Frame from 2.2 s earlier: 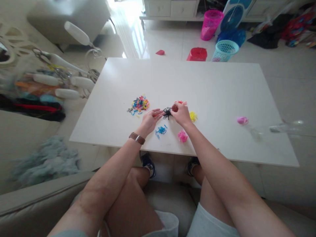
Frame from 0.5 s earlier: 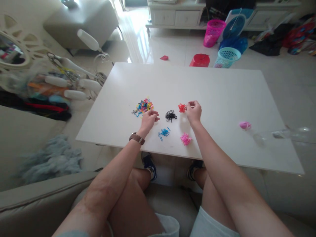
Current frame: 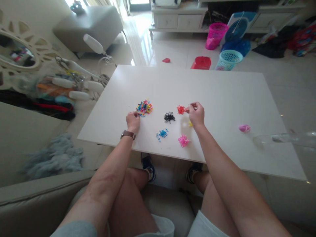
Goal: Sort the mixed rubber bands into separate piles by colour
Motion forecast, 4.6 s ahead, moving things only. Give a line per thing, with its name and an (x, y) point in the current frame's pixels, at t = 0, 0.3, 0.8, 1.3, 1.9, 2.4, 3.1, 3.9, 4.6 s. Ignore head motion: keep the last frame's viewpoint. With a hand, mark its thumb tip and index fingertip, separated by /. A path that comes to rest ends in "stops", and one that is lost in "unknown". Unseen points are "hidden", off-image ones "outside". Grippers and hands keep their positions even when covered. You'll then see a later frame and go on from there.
blue rubber band: (138, 115) (138, 114) (162, 112) (167, 116) (164, 130) (163, 131) (163, 130) (165, 130) hidden
left hand: (139, 116)/(140, 115) (138, 115)/(138, 115) (163, 115)/(161, 114) (166, 118)/(164, 117) (163, 134)/(164, 131) (162, 134)/(163, 130) (161, 129)/(161, 129) (163, 131)/(162, 130) (142, 122)/(140, 116)
right hand: (189, 105)/(189, 106) (190, 105)/(189, 106) (170, 115)/(170, 112) (168, 114)/(168, 115) (167, 131)/(164, 132) (167, 133)/(164, 132) (166, 131)/(164, 130) stops

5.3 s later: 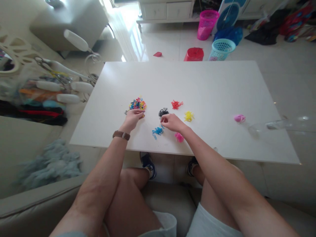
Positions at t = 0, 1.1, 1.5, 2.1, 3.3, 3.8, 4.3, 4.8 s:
yellow rubber band: (144, 113) (173, 107) (189, 111) hidden hidden hidden hidden hidden
blue rubber band: hidden (137, 115) (137, 115) (137, 115) (137, 115) (137, 115) (138, 115) (155, 131)
left hand: (144, 113)/(144, 112) (157, 119)/(157, 118) (159, 126)/(159, 127) (161, 131)/(161, 133) (158, 138)/(162, 133) (139, 117)/(140, 114) (137, 116)/(138, 117) (157, 134)/(155, 131)
right hand: (163, 123)/(161, 124) (176, 108)/(175, 108) (191, 110)/(190, 109) (194, 111)/(193, 110) (190, 110)/(190, 111) stops

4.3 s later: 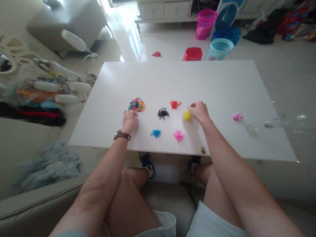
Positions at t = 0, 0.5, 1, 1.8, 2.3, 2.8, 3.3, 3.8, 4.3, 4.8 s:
blue rubber band: (137, 115) (154, 131) hidden hidden hidden hidden hidden hidden hidden hidden
small bunch of mixed rubber bands: hidden hidden hidden hidden hidden (130, 107) (129, 109) (128, 111) (129, 110) (158, 113)
left hand: (136, 116)/(138, 117) (156, 134)/(154, 131) (146, 117)/(145, 115) (135, 110)/(135, 109) (138, 113)/(137, 108) (132, 107)/(129, 107) (129, 109)/(126, 108) (128, 108)/(126, 107) (126, 107)/(128, 105) (159, 111)/(162, 105)
right hand: (189, 108)/(188, 109) (187, 108)/(187, 109) (186, 109)/(185, 110) (186, 109)/(184, 110) (184, 110)/(183, 111) (184, 110)/(182, 111) (183, 110)/(182, 111) (183, 110)/(182, 112) (183, 110)/(181, 112) (167, 109)/(166, 109)

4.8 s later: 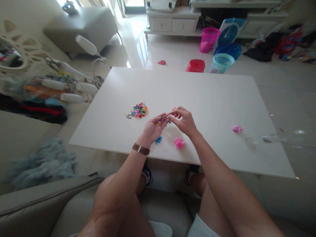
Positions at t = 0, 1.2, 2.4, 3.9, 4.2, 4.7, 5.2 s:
small bunch of mixed rubber bands: (161, 120) (152, 119) (155, 120) (155, 124) (150, 119) (149, 121) (153, 121)
black rubber band: hidden hidden (161, 118) (167, 115) (170, 118) (163, 121) hidden
left hand: (161, 118)/(165, 112) (159, 115)/(157, 115) (159, 116)/(157, 117) (158, 121)/(160, 116) (154, 121)/(154, 113) (150, 119)/(151, 113) (153, 118)/(156, 115)
right hand: (169, 117)/(169, 116) (171, 117)/(170, 117) (161, 118)/(159, 118) (168, 116)/(167, 117) (171, 118)/(170, 119) (164, 122)/(163, 123) (157, 122)/(156, 121)

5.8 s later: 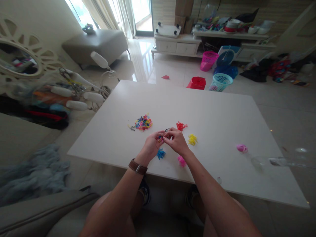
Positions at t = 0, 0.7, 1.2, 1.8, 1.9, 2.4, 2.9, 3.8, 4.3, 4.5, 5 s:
small bunch of mixed rubber bands: (160, 138) (153, 133) (154, 135) (159, 138) (159, 138) (164, 139) (166, 141) (163, 139) stops
pink rubber band: hidden hidden (162, 134) (173, 134) (178, 133) (184, 157) hidden hidden hidden hidden hidden
pink rubber band: hidden hidden hidden hidden hidden hidden hidden (173, 135) (181, 156) (182, 157) hidden
left hand: (162, 135)/(164, 131) (157, 136)/(157, 126) (156, 132)/(158, 127) (162, 135)/(164, 131) (162, 135)/(164, 130) (166, 136)/(168, 133) stops
right hand: (164, 137)/(163, 139) (170, 135)/(169, 137) (163, 135)/(164, 135) (175, 132)/(174, 134) (179, 134)/(179, 135) (189, 160)/(186, 160) (170, 145)/(170, 145) (173, 135)/(174, 137) (184, 158)/(182, 158) (185, 159)/(183, 160) (173, 142)/(173, 143)

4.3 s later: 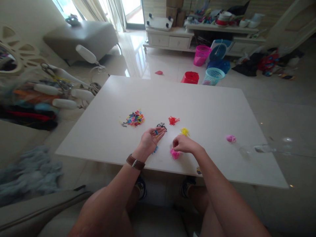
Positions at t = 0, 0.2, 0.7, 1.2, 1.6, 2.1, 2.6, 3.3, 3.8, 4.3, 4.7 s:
small bunch of mixed rubber bands: (155, 133) (155, 133) (156, 133) (155, 132) (154, 130) (159, 128) (159, 127) (160, 127) (159, 127) hidden hidden
yellow rubber band: hidden hidden (158, 136) (158, 134) (187, 129) hidden hidden hidden hidden hidden hidden
blue rubber band: hidden hidden hidden hidden hidden hidden hidden hidden (160, 128) (161, 133) (157, 143)
left hand: (157, 130)/(160, 126) (157, 130)/(160, 128) (157, 130)/(160, 127) (156, 131)/(159, 126) (155, 128)/(155, 125) (158, 125)/(158, 125) (160, 127)/(158, 126) (161, 126)/(159, 125) (159, 125)/(158, 125) (153, 140)/(155, 141) (151, 147)/(153, 147)
right hand: (177, 150)/(174, 151) (177, 152)/(176, 153) (165, 135)/(164, 136) (161, 133)/(161, 134) (188, 129)/(188, 130) (164, 127)/(165, 127) (160, 128)/(159, 128) (161, 129)/(162, 130) (161, 128)/(163, 129) (163, 133)/(162, 135) (162, 143)/(160, 145)

